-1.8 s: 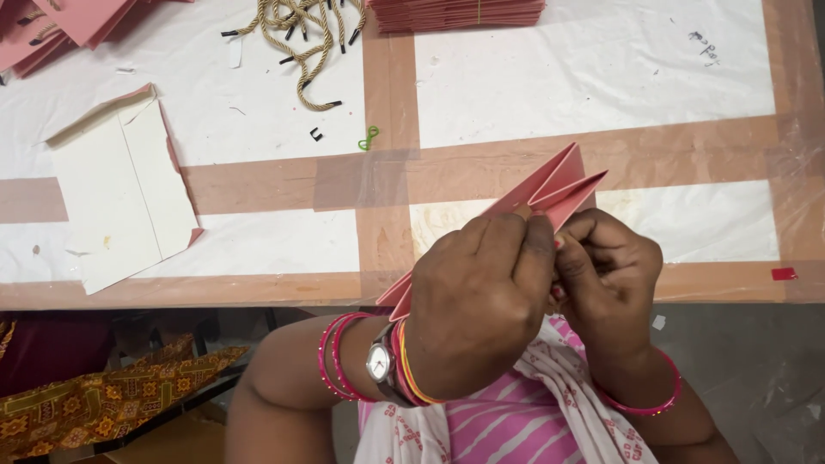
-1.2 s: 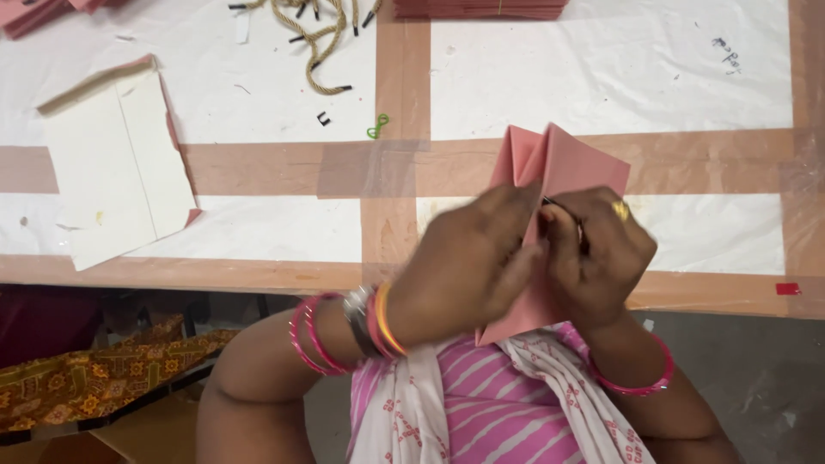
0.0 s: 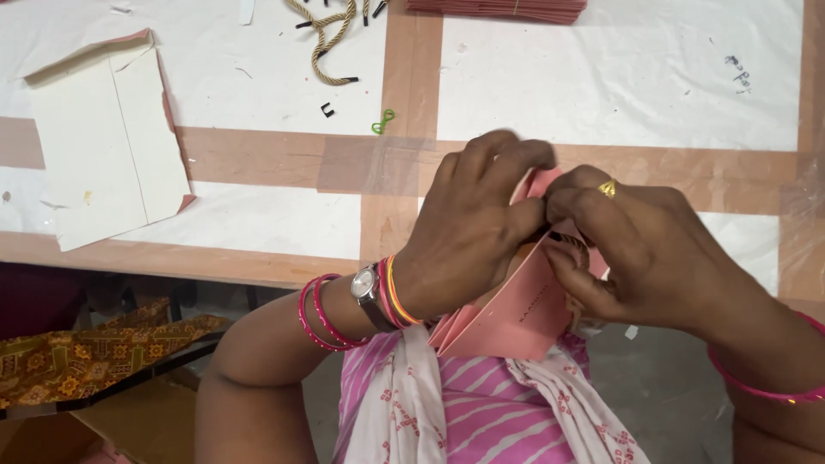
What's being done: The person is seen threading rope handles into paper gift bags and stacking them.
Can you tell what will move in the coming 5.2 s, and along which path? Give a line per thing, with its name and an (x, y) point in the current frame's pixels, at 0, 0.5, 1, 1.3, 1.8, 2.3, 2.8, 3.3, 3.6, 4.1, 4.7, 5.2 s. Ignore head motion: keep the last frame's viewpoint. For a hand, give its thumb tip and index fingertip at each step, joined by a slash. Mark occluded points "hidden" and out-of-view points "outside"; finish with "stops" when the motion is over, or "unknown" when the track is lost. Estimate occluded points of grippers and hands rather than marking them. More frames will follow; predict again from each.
pink paper gift bag: (522, 284) (526, 285) (530, 280) (535, 219) (518, 210) (520, 212) (529, 200) stops
gold rope handle with black tips: (567, 245) (543, 231) (510, 193) (527, 157) (509, 168) (497, 167) (486, 158) stops
small black U-shaped clip: (327, 110) (327, 110) (327, 110) (327, 110) (327, 110) (327, 110) (327, 110) (327, 110) (327, 110) (327, 113) (336, 122) (434, 196)
left hand: (537, 230)/(535, 209) (511, 217)/(502, 214) (431, 143)/(423, 129) (471, 229)/(462, 204) (419, 201)/(443, 182) (423, 182)/(428, 181) (427, 225)/(427, 204) (427, 233)/(435, 210) (339, 119)/(330, 103) (327, 129)/(315, 107) (334, 129)/(325, 124) (432, 200)/(433, 197)
right hand: (556, 246)/(559, 210) (583, 290)/(570, 265) (562, 260)/(568, 241) (534, 164)/(521, 119) (574, 248)/(561, 244) (529, 255)/(528, 244) (459, 247)/(460, 236) stops

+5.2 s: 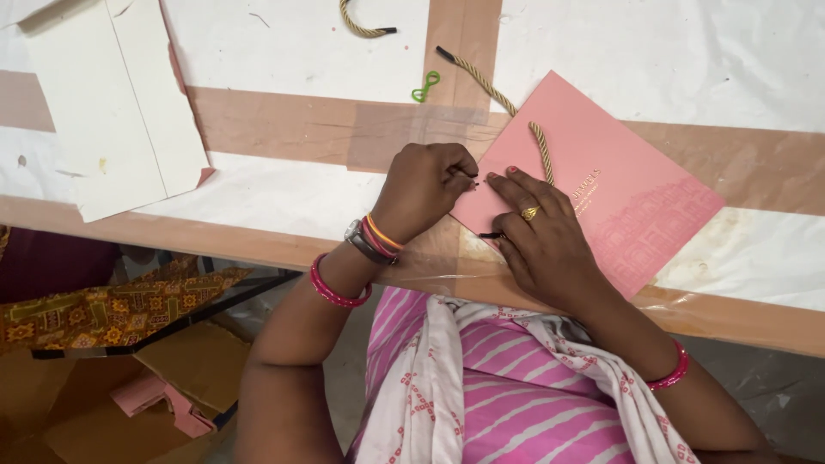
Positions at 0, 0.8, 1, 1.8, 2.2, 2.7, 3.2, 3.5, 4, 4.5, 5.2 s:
pink paper gift bag: (586, 191) (586, 191) (586, 191) (586, 191) (586, 191) (586, 191) (586, 191) (586, 191) (585, 197) (581, 215) (617, 243)
gold rope handle with black tips: (538, 135) (533, 137) (532, 138) (532, 141) (532, 138) (532, 138) (537, 134) (549, 134) (548, 135) (542, 164) (599, 187)
small black U-shaped clip: (472, 178) (471, 181) hidden hidden hidden hidden hidden (390, 119) stops
left hand: (469, 177)/(470, 174) (460, 177)/(465, 177) (459, 176)/(463, 179) (462, 179)/(465, 185) (459, 183)/(465, 185) (462, 185)/(465, 186) (433, 146)/(437, 127) (501, 293)/(505, 217) (459, 191)/(470, 157) (458, 221)/(484, 198) (513, 274)/(525, 237)
right hand: (496, 240)/(499, 229) (494, 243)/(499, 230) (493, 243)/(499, 229) (494, 244)/(499, 232) (493, 242)/(498, 229) (493, 243)/(499, 228) (504, 237)/(506, 229) (542, 214)/(545, 208) (531, 204)/(537, 196) (517, 222)/(523, 213) (527, 258)/(538, 249)

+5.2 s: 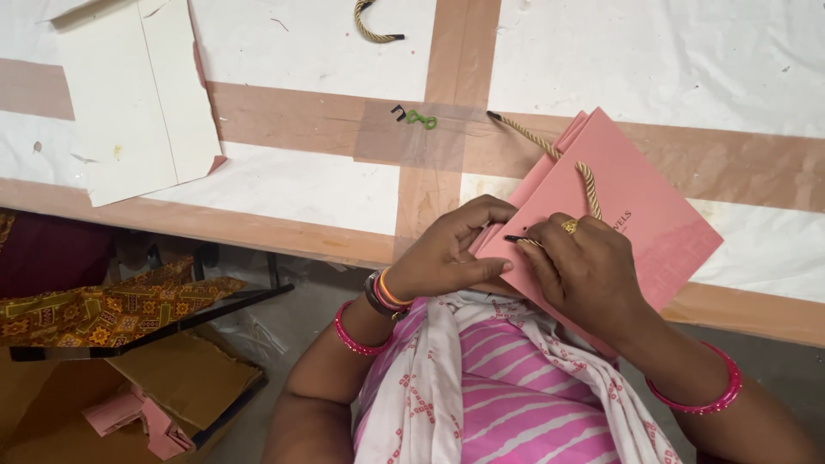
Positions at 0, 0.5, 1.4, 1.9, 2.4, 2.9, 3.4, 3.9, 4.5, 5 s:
pink paper gift bag: (603, 226) (596, 217) (601, 212) (606, 215) (610, 227) (615, 226) (611, 232) (592, 244) (605, 227) (594, 211)
gold rope handle with black tips: (586, 178) (590, 170) (572, 174) (572, 177) (581, 180) (577, 183) (542, 164) (556, 181) (591, 186) (575, 176)
left hand: (508, 258)/(520, 225) (511, 256)/(526, 232) (515, 260)/(525, 220) (514, 259)/(523, 223) (510, 244)/(517, 222) (517, 256)/(528, 220) (486, 243)/(510, 226) (513, 257)/(512, 248) (505, 249)/(519, 242) (504, 246)/(514, 236)
right hand: (521, 245)/(532, 237) (545, 237)/(559, 233) (535, 253)/(538, 249) (536, 242)/(543, 238) (530, 244)/(538, 240) (530, 252)/(534, 256) (522, 243)/(531, 202) (531, 261)/(529, 243) (531, 258)/(536, 239) (538, 260)/(555, 251)

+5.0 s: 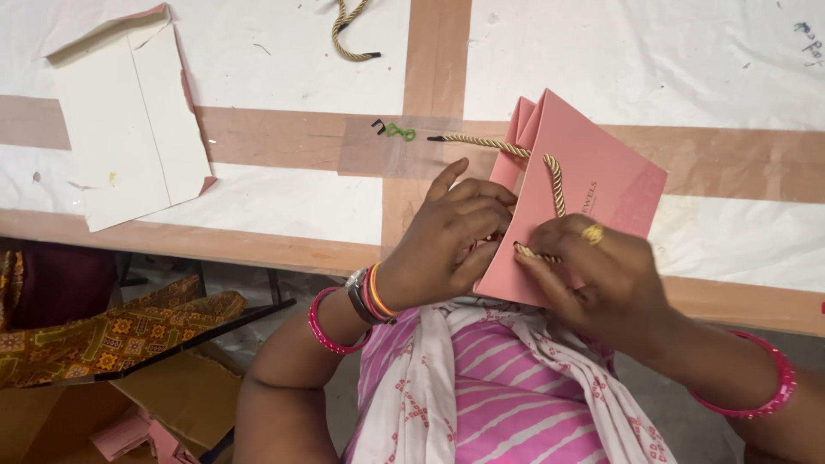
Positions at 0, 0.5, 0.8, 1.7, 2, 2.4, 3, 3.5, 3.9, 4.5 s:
pink paper gift bag: (574, 206) (575, 202) (577, 225) (589, 204) (593, 209) (577, 224) (592, 206) (629, 212) (571, 177) (586, 179)
gold rope handle with black tips: (554, 174) (559, 164) (566, 200) (590, 172) (590, 168) (508, 186) (532, 165) (480, 165) (444, 137) (444, 137)
gold rope handle with black tips: (338, 30) (338, 30) (338, 30) (338, 30) (338, 30) (338, 30) (338, 30) (338, 30) (338, 30) outside
left hand: (492, 245)/(501, 235) (497, 236)/(505, 227) (465, 208)/(467, 206) (512, 254)/(517, 245) (455, 189)/(459, 184) (393, 147)/(380, 108) (460, 231)/(468, 177) (400, 201)/(401, 164) (333, 104)/(327, 76) (159, 24)/outside
right hand: (524, 256)/(539, 246) (513, 276)/(513, 215) (524, 319)/(513, 274) (549, 287)/(536, 256) (550, 274)/(541, 247) (606, 217)/(603, 141) (581, 297)/(584, 222) (738, 150)/(745, 128) (634, 218)/(662, 187) (641, 218)/(655, 213)

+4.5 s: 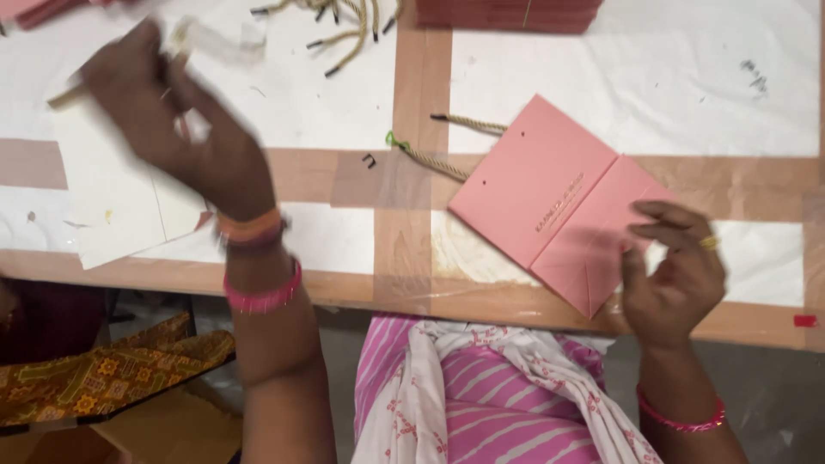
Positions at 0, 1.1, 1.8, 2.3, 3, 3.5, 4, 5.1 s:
pink paper gift bag: (565, 204) (565, 204) (573, 199) (572, 226) (561, 216) (579, 199) (602, 220) (633, 290)
gold rope handle with black tips: (436, 164) (436, 164) (429, 160) (431, 176) (468, 131) (467, 158) (459, 190) (437, 227)
gold rope handle with black tips: (200, 41) hidden (658, 223) (667, 243) (581, 171) (575, 196) (578, 318) (612, 358)
left hand: (178, 62)/(172, 40) (478, 120)/(483, 105) (530, 153)/(526, 129) (539, 169)/(544, 160) (546, 171)/(551, 151) (555, 197)/(554, 177) (564, 237)/(566, 215) (551, 264)/(587, 232)

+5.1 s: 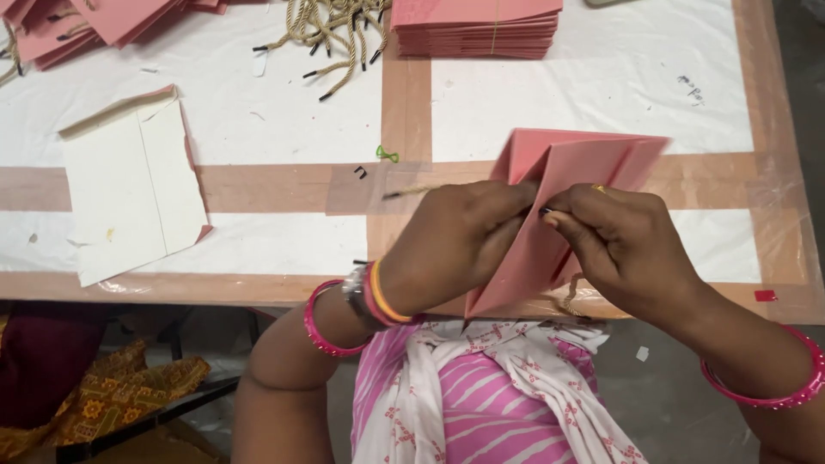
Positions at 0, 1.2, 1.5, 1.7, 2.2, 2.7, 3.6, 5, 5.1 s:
pink paper gift bag: (561, 206) (540, 233) (522, 241) (521, 248) (512, 254) (519, 238) (490, 197) (517, 200) (514, 196)
gold rope handle with black tips: (412, 192) (456, 270) (430, 313) (435, 312) (419, 313) (432, 284) (423, 130) (457, 137) (456, 128)
gold rope handle with black tips: (567, 296) (579, 282) (568, 260) (561, 261) (534, 201) (500, 163) (502, 185) (534, 163) (535, 159)
left hand: (509, 221)/(535, 191) (473, 174)/(482, 166) (532, 224)/(532, 197) (546, 213)/(539, 195) (516, 183)/(504, 183) (436, 134)/(418, 124) (417, 181)/(416, 181) (495, 283)/(494, 227) (496, 282)/(498, 222)
right hand: (553, 220)/(554, 216) (601, 244)/(586, 225) (573, 233)/(561, 206) (571, 230)/(568, 208) (573, 242)/(565, 229) (560, 226)/(552, 203) (590, 273)/(558, 250) (526, 239)/(530, 230) (529, 241)/(534, 231)

